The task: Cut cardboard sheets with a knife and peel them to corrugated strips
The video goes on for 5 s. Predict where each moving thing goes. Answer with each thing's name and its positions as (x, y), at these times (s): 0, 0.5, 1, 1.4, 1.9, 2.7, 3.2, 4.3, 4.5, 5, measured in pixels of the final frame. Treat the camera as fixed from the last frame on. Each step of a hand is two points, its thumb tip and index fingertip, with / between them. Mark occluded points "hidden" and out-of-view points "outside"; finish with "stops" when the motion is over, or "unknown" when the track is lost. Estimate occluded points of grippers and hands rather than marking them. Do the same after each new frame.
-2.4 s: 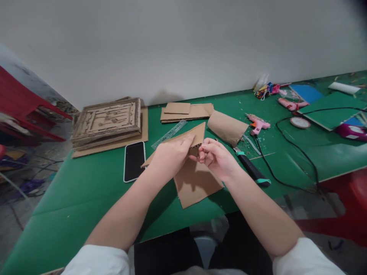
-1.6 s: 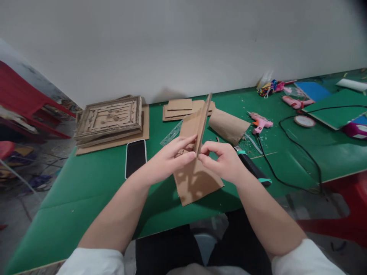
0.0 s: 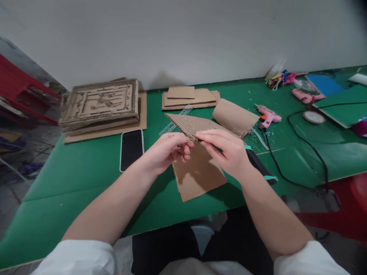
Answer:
brown cardboard piece with one corrugated face: (195, 126) (197, 125) (200, 126) (202, 129) (205, 133) (202, 127) (206, 131) (202, 127) stops
left hand: (190, 140)/(191, 146) (190, 134)/(197, 146) (197, 139)/(198, 153) (200, 140)/(201, 155) (201, 140)/(206, 152) (200, 139)/(200, 154) (201, 141)/(203, 154) (199, 146)/(202, 147) (197, 145)/(201, 146) (201, 145)/(196, 153)
right hand: (207, 145)/(196, 138) (205, 147)/(194, 140) (206, 150)/(198, 143) (207, 150)/(201, 145) (209, 146)/(202, 144) (207, 150)/(199, 145) (206, 148)/(201, 146) (209, 146)/(198, 140) (207, 147)/(197, 142) (203, 147)/(199, 144)

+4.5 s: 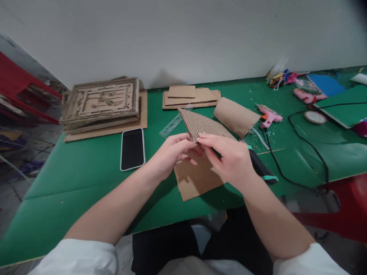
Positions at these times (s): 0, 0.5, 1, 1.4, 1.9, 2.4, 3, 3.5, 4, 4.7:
brown cardboard piece with one corrugated face: (201, 126) (203, 126) (194, 124) (190, 129) (187, 127) (187, 131) (190, 131) (193, 128) (190, 130) (184, 128)
left hand: (198, 144)/(202, 146) (201, 144)/(196, 152) (206, 151)/(204, 160) (207, 152)/(205, 163) (205, 146)/(207, 157) (205, 149)/(210, 156) (203, 152)/(203, 163) (205, 154)/(205, 165) (205, 156)/(207, 166) (207, 158)/(203, 171)
right hand: (208, 146)/(198, 141) (204, 146)/(200, 143) (210, 148)/(206, 145) (210, 147)/(206, 148) (210, 146)/(205, 146) (211, 145)/(207, 149) (214, 146)/(209, 152) (211, 154)/(203, 147) (211, 151)/(203, 153) (211, 150)/(203, 151)

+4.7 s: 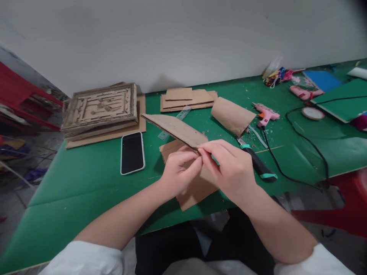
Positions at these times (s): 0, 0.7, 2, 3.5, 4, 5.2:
brown cardboard piece with one corrugated face: (179, 131) (181, 129) (179, 129) (188, 128) (187, 126) (194, 128)
left hand: (203, 158)/(199, 171) (198, 146)/(204, 156) (198, 148)/(205, 157) (196, 143)/(199, 146) (194, 147)/(198, 151) (198, 145)/(200, 153)
right hand: (206, 151)/(199, 152) (204, 146)/(200, 148) (202, 144)/(195, 144) (201, 143)/(197, 143) (196, 148)/(190, 139) (203, 142)/(201, 146)

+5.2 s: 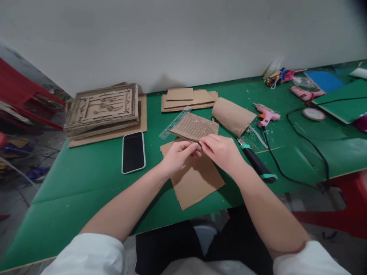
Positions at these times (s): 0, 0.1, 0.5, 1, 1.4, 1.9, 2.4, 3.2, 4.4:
left hand: (198, 145)/(200, 153) (198, 145)/(200, 152) (196, 140)/(198, 150) (197, 142)/(198, 150) (196, 143)/(198, 152) (196, 145)/(198, 155) (199, 149)/(200, 159) (197, 144)/(199, 153) (195, 143)/(196, 144)
right hand: (203, 142)/(201, 146) (203, 142)/(201, 146) (203, 142)/(200, 143) (200, 142)/(198, 144) (201, 141)/(198, 145) (206, 137)/(202, 140) (203, 146)/(198, 148) (202, 142)/(199, 144) (201, 145)/(195, 141)

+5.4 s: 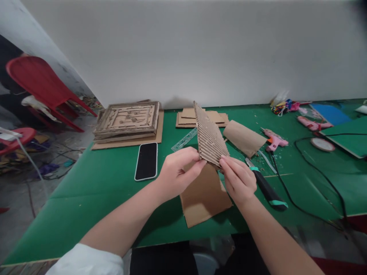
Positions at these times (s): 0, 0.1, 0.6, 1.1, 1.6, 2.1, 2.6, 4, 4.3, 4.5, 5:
brown cardboard piece with one corrugated face: (210, 139) (208, 142) (197, 149) (199, 149) (204, 148) (207, 148) (208, 148) (229, 135) (226, 132) (226, 133) (220, 132)
left hand: (204, 161)/(207, 167) (204, 163)/(207, 169) (195, 146)/(202, 165) (194, 149)/(198, 165) (204, 155)/(204, 168) (205, 164)/(198, 134) (198, 161)/(198, 141) (206, 166)/(210, 153) (209, 170)/(214, 158) (210, 171)/(214, 158) (211, 170)/(213, 154)
right hand: (224, 169)/(221, 162) (224, 170)/(220, 163) (224, 170)/(217, 162) (215, 168)/(208, 160) (216, 167)/(211, 160) (211, 169)/(208, 160) (211, 169)/(207, 161) (214, 168)/(212, 163) (216, 170)/(214, 165) (218, 170)/(215, 168) (222, 168)/(218, 165)

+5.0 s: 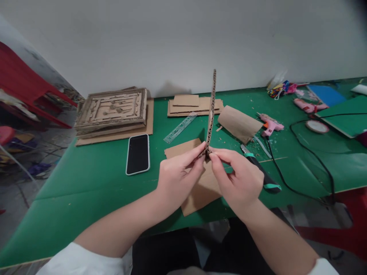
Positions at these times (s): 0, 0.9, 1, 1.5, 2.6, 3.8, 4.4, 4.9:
brown cardboard piece with one corrugated face: (212, 116) (212, 113) (212, 114) (213, 136) (219, 143) (212, 149) (212, 140) (214, 139)
left hand: (203, 159)/(205, 142) (201, 155)/(207, 140) (200, 154)/(206, 141) (204, 158)/(209, 143) (197, 158)/(207, 149) (191, 149)/(196, 157) (202, 156)/(211, 143) (201, 156)/(205, 146)
right hand: (214, 156)/(210, 154) (210, 158)/(207, 155) (209, 158)/(206, 155) (212, 154)/(209, 153) (211, 167)/(201, 173) (211, 170)/(209, 178) (212, 158)/(213, 167) (214, 155)/(219, 170)

